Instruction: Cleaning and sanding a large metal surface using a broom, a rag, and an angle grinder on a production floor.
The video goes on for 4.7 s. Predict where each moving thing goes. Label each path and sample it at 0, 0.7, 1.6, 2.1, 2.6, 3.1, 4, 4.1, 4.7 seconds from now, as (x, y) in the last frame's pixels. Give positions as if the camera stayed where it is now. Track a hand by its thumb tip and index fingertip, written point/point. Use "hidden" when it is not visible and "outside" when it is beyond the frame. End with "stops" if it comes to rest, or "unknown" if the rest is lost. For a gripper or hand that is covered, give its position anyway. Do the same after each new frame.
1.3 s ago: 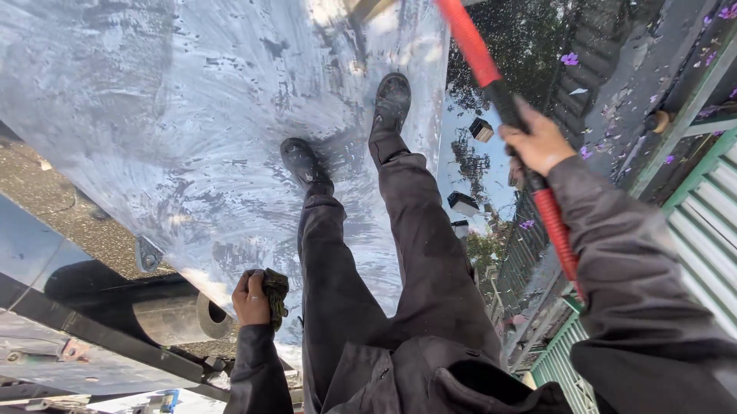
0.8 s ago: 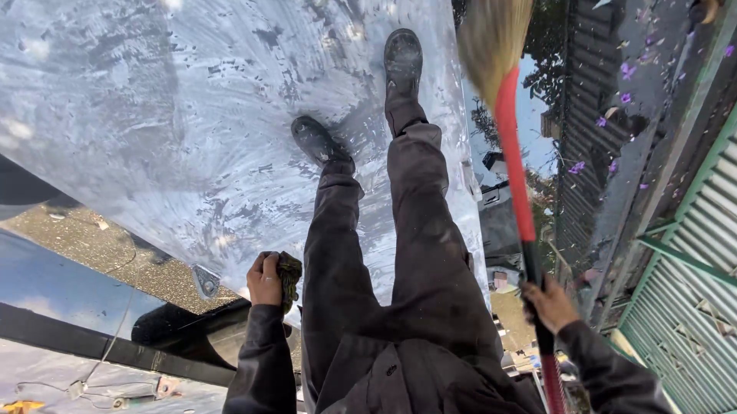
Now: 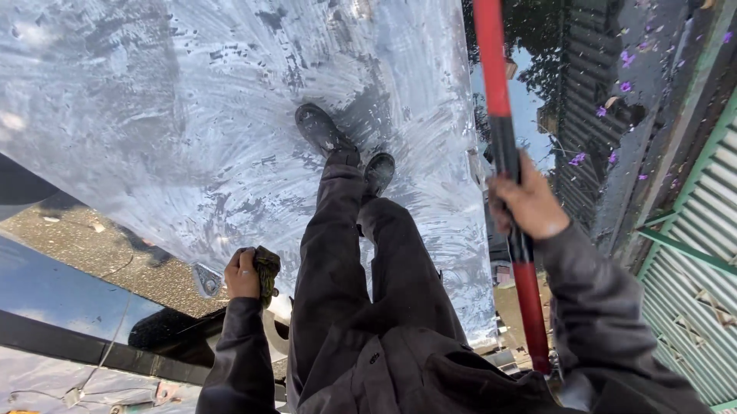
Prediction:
red-handled broom: (496, 86) outside hidden outside hidden outside (62, 108) outside (11, 175)
dark yellow-green rag: (267, 274) (365, 293) (364, 239) (302, 202) (391, 147) (400, 162) (377, 167) (378, 168) (324, 128)
left hand: (248, 250)/(257, 249) (338, 277)/(344, 274) (335, 228)/(346, 224) (265, 186)/(280, 183) (349, 147)/(364, 147) (361, 168)/(374, 159) (355, 179)/(364, 168) (356, 177)/(364, 165) (309, 154)/(321, 137)
right hand: (493, 178)/(493, 151) outside outside outside unknown

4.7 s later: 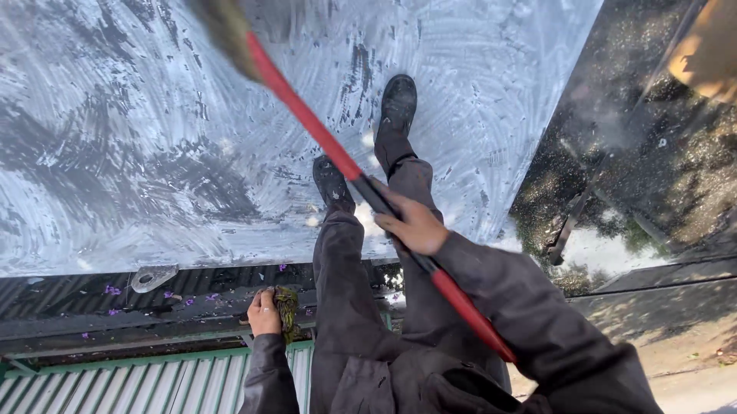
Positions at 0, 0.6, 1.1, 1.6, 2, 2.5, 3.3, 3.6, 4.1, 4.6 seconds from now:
red-handled broom: (327, 143) (682, 38) (257, 28) outside outside outside (728, 85) (534, 254) (655, 16) outside
dark yellow-green rag: (287, 310) (315, 279) (286, 254) (252, 244) (236, 241) (229, 230) (354, 86) (381, 47) outside outside
left hand: (266, 292)/(273, 291) (294, 256)/(301, 257) (257, 236)/(266, 233) (221, 223)/(236, 221) (206, 220)/(218, 219) (201, 202)/(214, 205) (350, 29)/(347, 49) outside/(380, 12) outside outside
right hand: (380, 219)/(378, 180) (653, 97)/(664, 75) (345, 104)/(333, 55) outside (104, 16)/outside outside (684, 133)/(694, 124) (521, 272)/(518, 268) (631, 76)/(623, 70) (694, 5)/outside

